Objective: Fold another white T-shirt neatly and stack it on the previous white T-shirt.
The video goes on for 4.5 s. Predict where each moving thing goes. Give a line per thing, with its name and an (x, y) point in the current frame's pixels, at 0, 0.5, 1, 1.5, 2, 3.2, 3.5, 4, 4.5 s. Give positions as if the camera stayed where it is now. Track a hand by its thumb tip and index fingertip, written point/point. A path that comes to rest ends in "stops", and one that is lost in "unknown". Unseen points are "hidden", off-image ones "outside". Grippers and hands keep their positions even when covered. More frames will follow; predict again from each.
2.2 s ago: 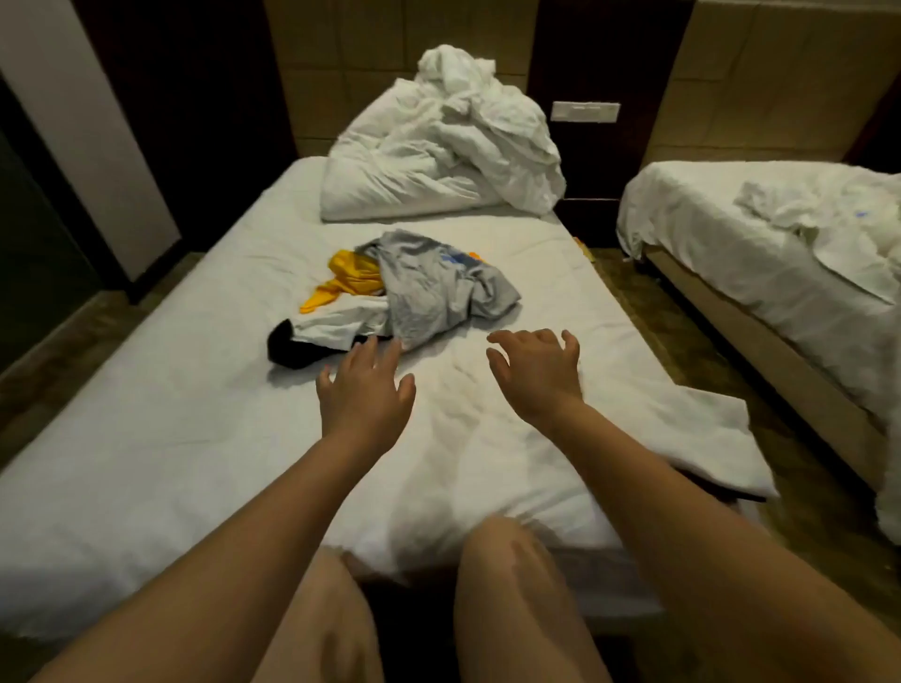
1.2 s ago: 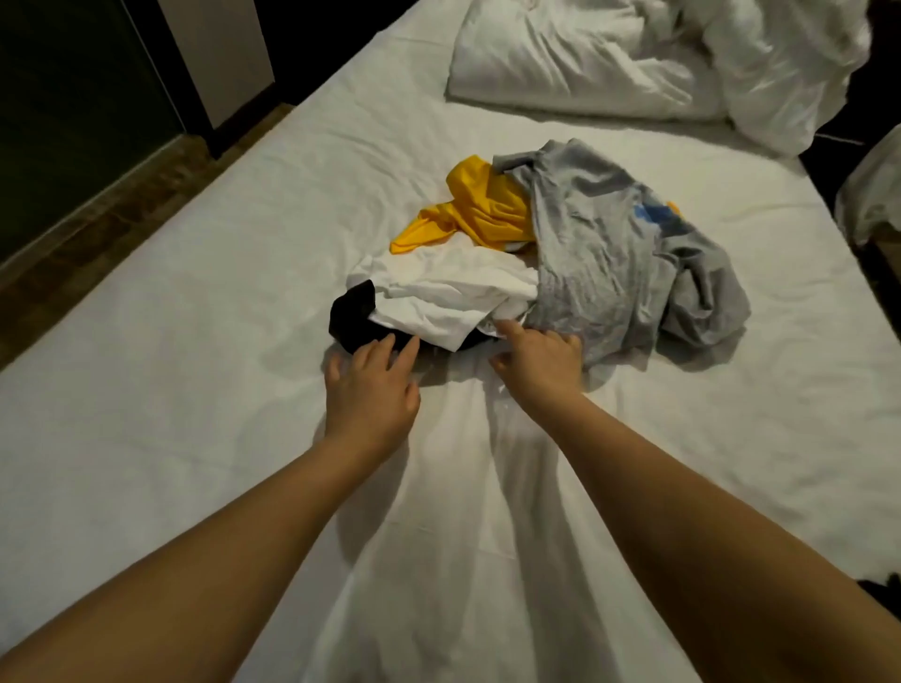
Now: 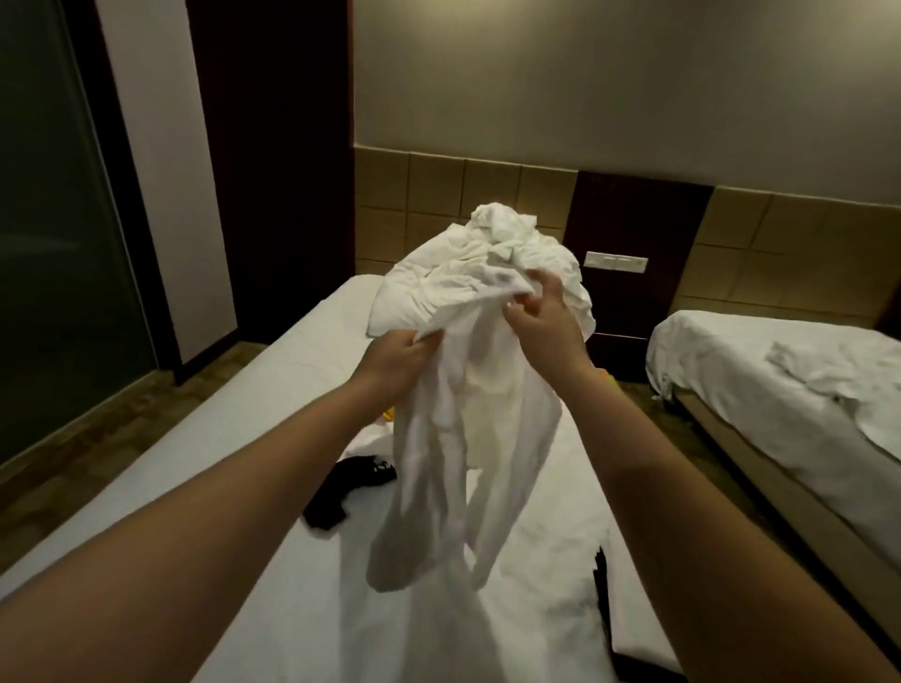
white T-shirt: (465, 415) (476, 484) (575, 374) (614, 368) (572, 404) (500, 470) (502, 473) (486, 455) (503, 447)
left hand: (437, 324)/(436, 363) (490, 298)/(507, 312) (543, 118)/(529, 67) (563, 124)/(572, 140) (407, 176)/(415, 185) (383, 321)/(381, 321) (395, 242)/(395, 255) (409, 207)/(407, 223) (383, 184)/(384, 199)
right hand: (506, 300)/(523, 274) (470, 348)/(473, 323) (615, 22)/(578, 34) outside outside/(805, 31) (679, 201)/(659, 210) (635, 252)/(619, 261) (691, 213)/(673, 224) (686, 224)/(669, 262)

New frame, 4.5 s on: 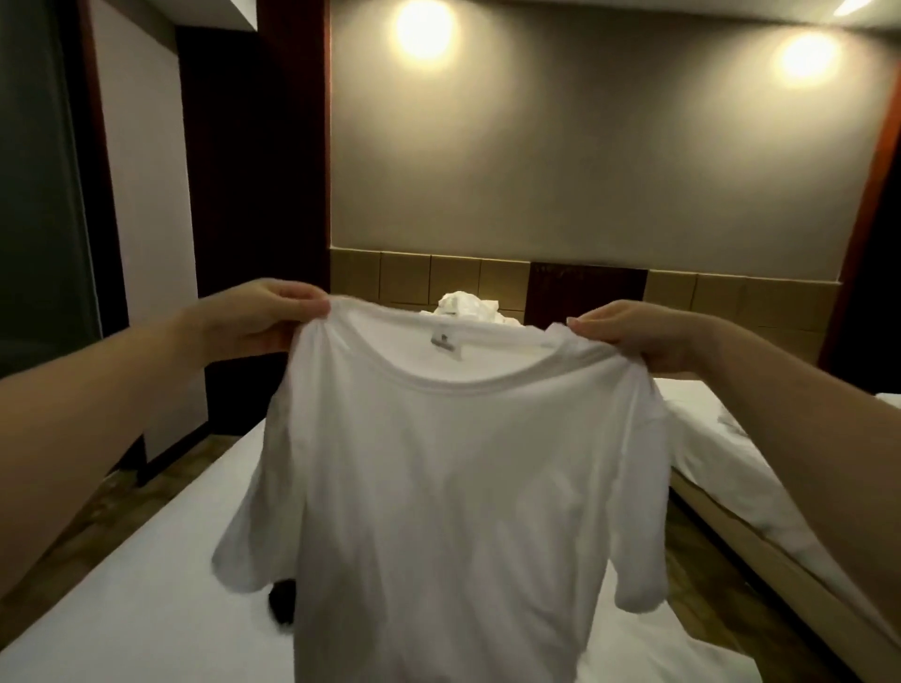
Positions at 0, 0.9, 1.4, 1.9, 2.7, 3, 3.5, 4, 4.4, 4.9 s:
white T-shirt: (448, 507) (427, 588) (452, 528) (449, 515) (431, 613) outside outside (397, 532) (391, 443) (356, 459)
left hand: (344, 311)/(347, 317) (315, 387)/(318, 390) (342, 313)/(336, 319) (340, 299)/(340, 312) (389, 437)/(399, 447) (399, 506)/(407, 513) (411, 517)/(415, 504) (413, 369)/(431, 364) (406, 276)/(420, 273) (361, 277)/(387, 274)
right hand: (563, 326)/(558, 352) (561, 420)/(565, 420) (582, 285)/(593, 298) (574, 295)/(562, 311) (478, 435)/(467, 451) (413, 511)/(410, 531) (420, 529)/(390, 531) (418, 366)/(428, 378) (428, 289)/(428, 283) (448, 339)/(455, 337)

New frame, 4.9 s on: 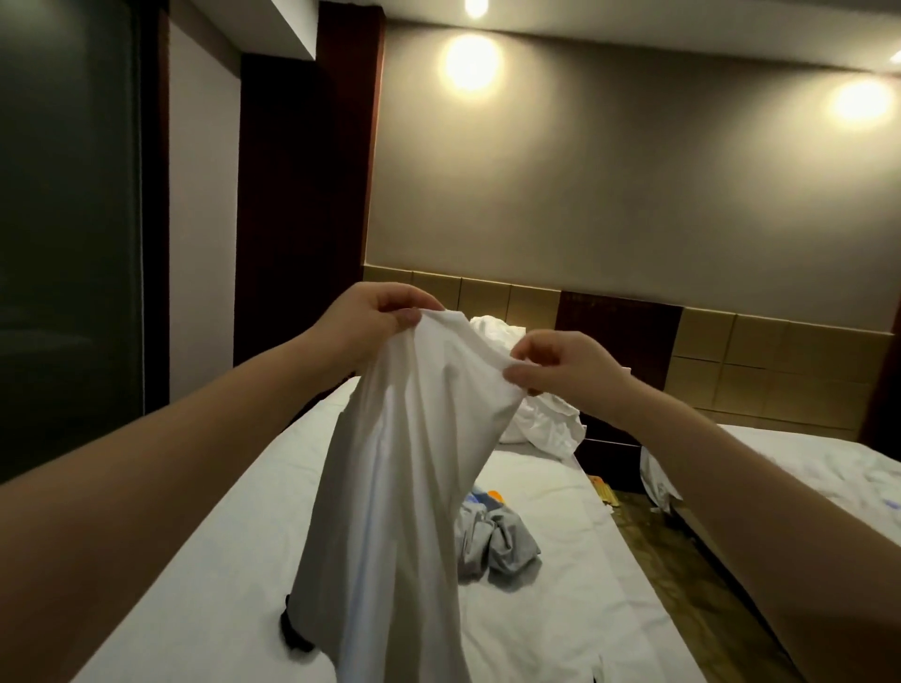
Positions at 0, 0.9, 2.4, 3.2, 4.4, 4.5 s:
white T-shirt: (398, 493) (430, 533) (521, 487) (520, 500) (542, 546) (544, 544)
left hand: (418, 305)/(443, 304) (466, 356)/(487, 356) (460, 363)/(481, 374) (493, 406)/(466, 401) (497, 394)/(504, 415) (510, 416)/(501, 423)
right hand: (499, 374)/(507, 373) (463, 340)/(470, 383) (526, 281)/(545, 291) (495, 288)/(512, 294) (555, 330)/(569, 346) (559, 329)/(575, 345)

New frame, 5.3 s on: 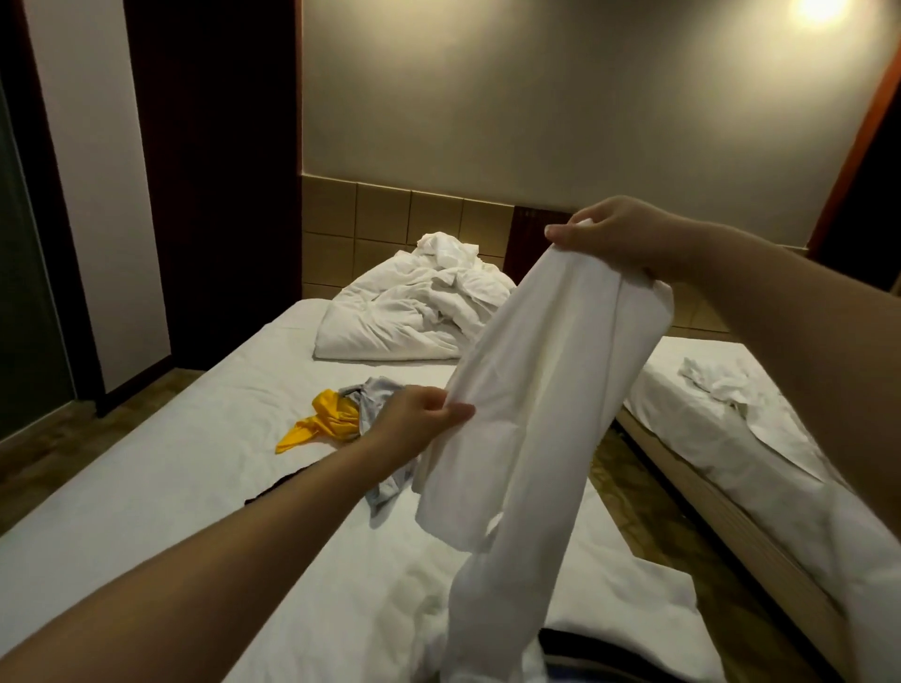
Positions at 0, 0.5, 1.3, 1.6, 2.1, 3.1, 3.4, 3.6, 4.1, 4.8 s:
white T-shirt: (528, 437) (492, 402) (459, 399) (409, 441) (407, 451) (441, 423) (406, 417) (417, 402) (426, 277) outside
left hand: (474, 404)/(459, 426) (384, 261)/(388, 243) (306, 224)/(317, 229) (306, 258)/(310, 240) (295, 284)/(288, 280) (285, 272)/(295, 262) (315, 292)/(317, 282) (338, 274)/(335, 269) (315, 214)/(307, 209) outside
right hand: (540, 229)/(551, 253) (588, 255)/(602, 266) (550, 178)/(548, 178) (537, 292)/(539, 287) (497, 314)/(504, 301) (546, 228)/(530, 194) (506, 269)/(500, 254) (498, 257)/(500, 254) (515, 202)/(516, 198) outside

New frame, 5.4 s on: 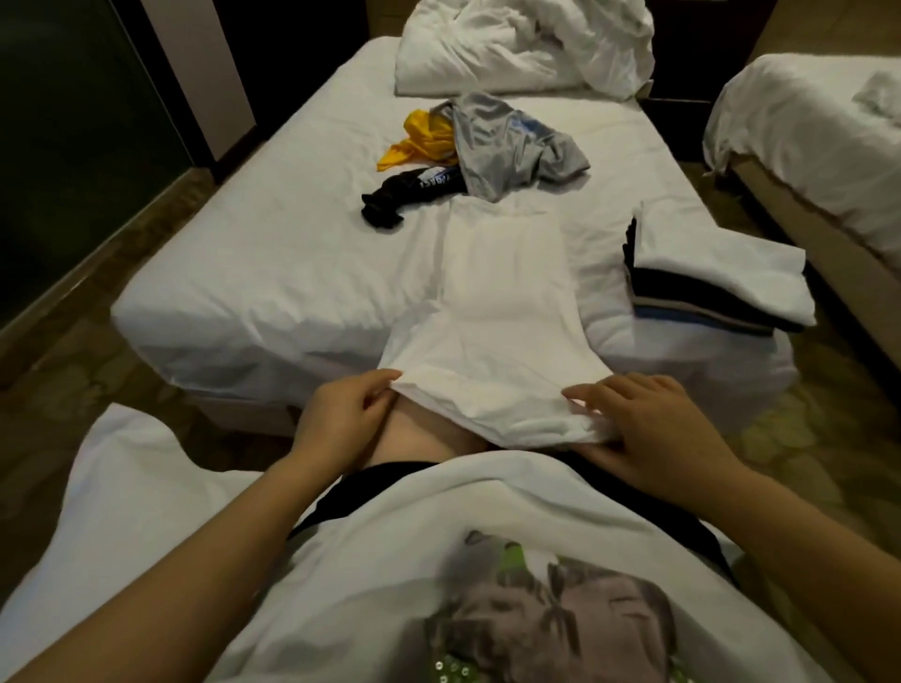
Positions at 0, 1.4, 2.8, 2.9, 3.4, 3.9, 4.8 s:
white T-shirt: (500, 324) (516, 328) (492, 344) (495, 340) (493, 344) (493, 342) (499, 322)
left hand: (390, 383)/(397, 367) (440, 402)/(440, 319) (432, 402)/(405, 317) (432, 403)/(409, 325) (434, 402)/(426, 328) (430, 401)/(424, 331) (428, 408)/(443, 382)
right hand: (575, 437)/(569, 407) (556, 431)/(544, 427) (495, 305)/(497, 301) (507, 330)/(514, 321) (447, 311)/(478, 275) (445, 290)/(455, 270) (497, 330)/(512, 339)

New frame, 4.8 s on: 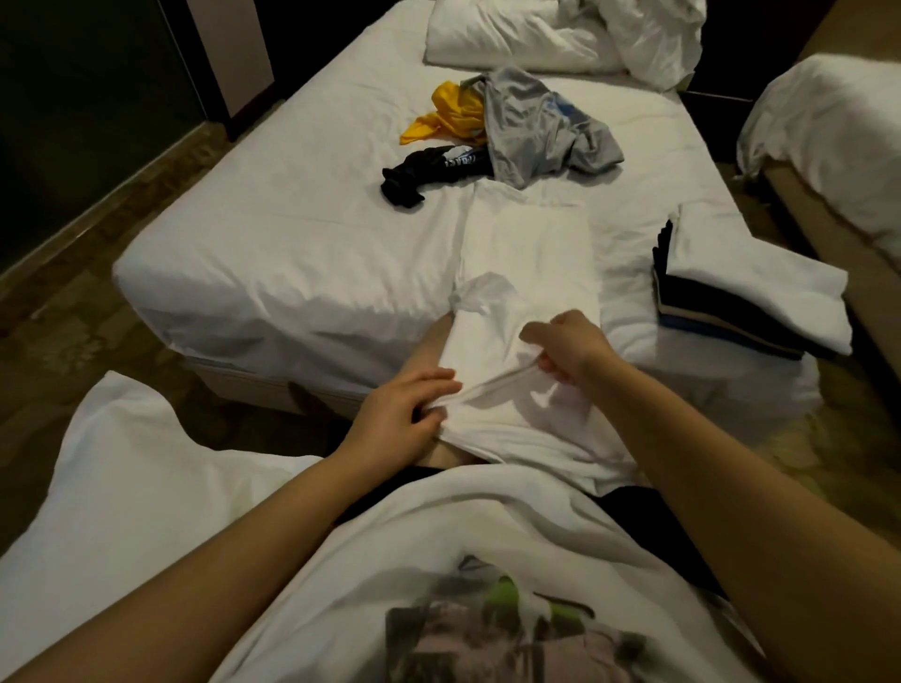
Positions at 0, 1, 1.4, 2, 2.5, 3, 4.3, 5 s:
white T-shirt: (524, 324) (522, 318) (517, 323) (532, 334) (543, 322) (550, 305) (524, 272) (524, 267)
left hand: (441, 410)/(459, 382) (483, 287)/(471, 301) (480, 289)/(467, 287) (469, 455)/(492, 403) (459, 401)/(471, 384) (450, 363)/(474, 344) (493, 212)/(496, 222) (499, 222)/(497, 231)
right hand: (520, 332)/(535, 342) (509, 336)/(541, 337) (520, 347)/(547, 325) (541, 484)/(532, 440) (632, 446)/(615, 425) (671, 376)/(674, 379) (578, 220)/(577, 227) (571, 220)/(574, 236)

